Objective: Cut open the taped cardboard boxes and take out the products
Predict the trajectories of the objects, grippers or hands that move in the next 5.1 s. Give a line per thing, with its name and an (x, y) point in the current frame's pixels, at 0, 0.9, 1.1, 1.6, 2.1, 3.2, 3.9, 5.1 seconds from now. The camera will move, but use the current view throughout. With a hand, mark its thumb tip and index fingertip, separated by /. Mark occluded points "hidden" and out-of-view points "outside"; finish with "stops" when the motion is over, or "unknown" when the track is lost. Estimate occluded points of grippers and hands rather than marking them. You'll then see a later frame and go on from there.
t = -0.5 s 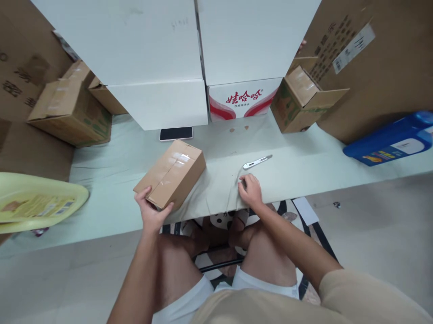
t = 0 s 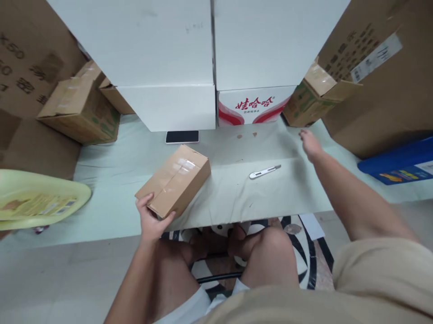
small taped cardboard box: (175, 181) (201, 199) (205, 201) (205, 200) (206, 198) hidden (217, 199) (213, 194)
white utility knife: (265, 172) (228, 207) (221, 198) (237, 187) (249, 179) (257, 176) (261, 172) (261, 172)
left hand: (175, 210)/(152, 196) (190, 207)/(190, 200) (191, 206)/(192, 198) (188, 208)/(189, 201) (186, 208)/(187, 200) unknown

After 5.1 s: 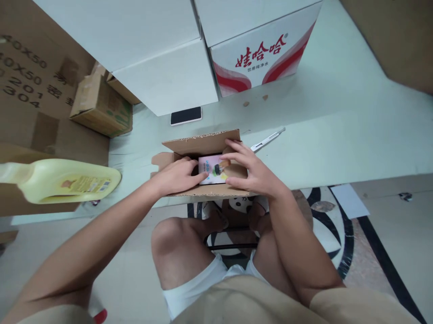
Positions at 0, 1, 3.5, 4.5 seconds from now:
small taped cardboard box: (203, 165) (196, 168) (161, 136) (161, 136)
pink product box: (212, 169) (208, 171) (92, 181) (171, 144)
left hand: (212, 174)/(202, 174) (196, 172)/(197, 170) (71, 196)/(76, 150) (180, 174)/(166, 139)
right hand: (222, 181)/(217, 160) (218, 182)/(213, 165) (196, 175)/(193, 170) (199, 154)/(216, 119)

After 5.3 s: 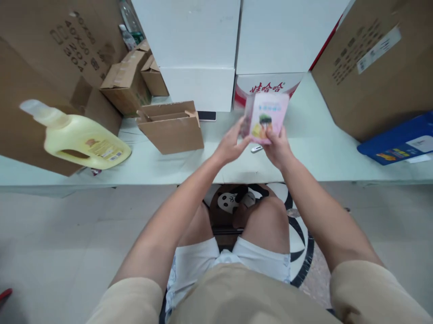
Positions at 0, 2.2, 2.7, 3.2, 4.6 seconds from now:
small taped cardboard box: (172, 128) (222, 114) (266, 104) (311, 94) (307, 80)
pink product box: (266, 117) (289, 92) (289, 92) hidden hidden
right hand: (267, 127)/(272, 120) (243, 131)/(241, 127) unknown

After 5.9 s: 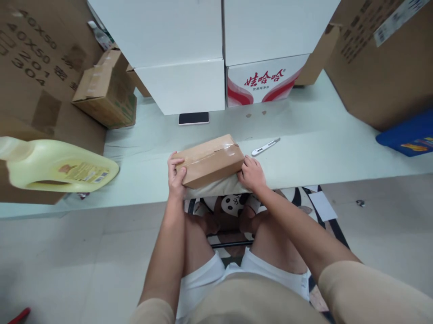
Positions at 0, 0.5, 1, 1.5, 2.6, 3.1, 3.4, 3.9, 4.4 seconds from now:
white utility knife: (265, 147) (267, 147) (289, 129) (272, 136) (280, 160) (238, 149) stops
narrow taped cardboard box: hidden (210, 164) (208, 163) (209, 162) (214, 162) (214, 163) (219, 168) (221, 169) (223, 168)
white Super Meal product box: hidden hidden hidden hidden hidden (214, 162) (214, 162) (214, 162) (221, 173)
right hand: (239, 170)/(237, 162) (262, 160)/(258, 147) (276, 138)/(277, 137) (254, 137)/(264, 138) (280, 166)/(277, 157) (248, 159)/(244, 160) (242, 179)/(232, 180) (248, 175)/(252, 182) (245, 185)/(238, 162)

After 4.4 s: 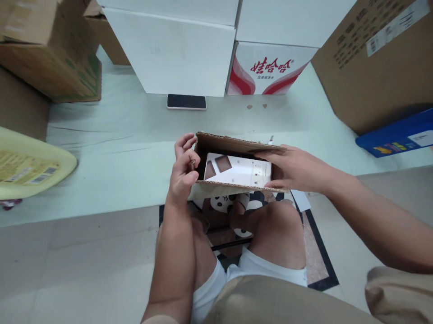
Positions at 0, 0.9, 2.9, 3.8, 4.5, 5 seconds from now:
narrow taped cardboard box: (237, 164) (213, 149) (174, 131) (174, 131) (192, 131) (350, 108)
white Super Meal product box: (237, 170) (351, 58) (311, 114) (319, 65) stops
left hand: (199, 175)/(192, 170) (156, 161)/(159, 165) (262, 147)/(253, 134) (235, 173)/(230, 160) stops
right hand: (262, 184)/(252, 157) (373, 120)/(369, 95) (304, 143)/(305, 133) unknown

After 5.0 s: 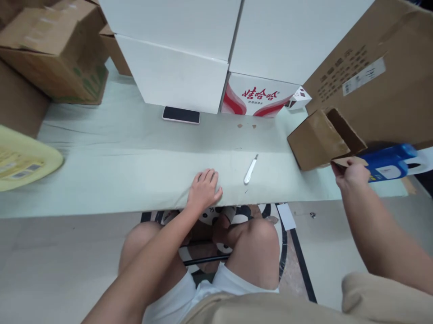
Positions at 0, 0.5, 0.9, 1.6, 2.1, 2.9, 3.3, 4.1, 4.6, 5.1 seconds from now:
white utility knife: (250, 169) (250, 169) (250, 169) (250, 169) (250, 169) (247, 169) (284, 176) (245, 179) (267, 173) (280, 175)
narrow taped cardboard box: (325, 140) (313, 117) (306, 105) (306, 105) (306, 105) (306, 105) (306, 105) (306, 105) hidden hidden
taped cardboard box with green print: (58, 54) (58, 54) (58, 54) (49, 53) (59, 65) (141, 147) (228, 173) (231, 177) stops
left hand: (219, 188)/(217, 173) (217, 187)/(216, 174) (220, 188)/(218, 174) (74, 78)/(35, 55) (82, 80)/(10, 54) (151, 181)/(115, 159) (199, 186)/(198, 173) (200, 187)/(203, 174) (198, 190)/(202, 174) (199, 191)/(203, 174)

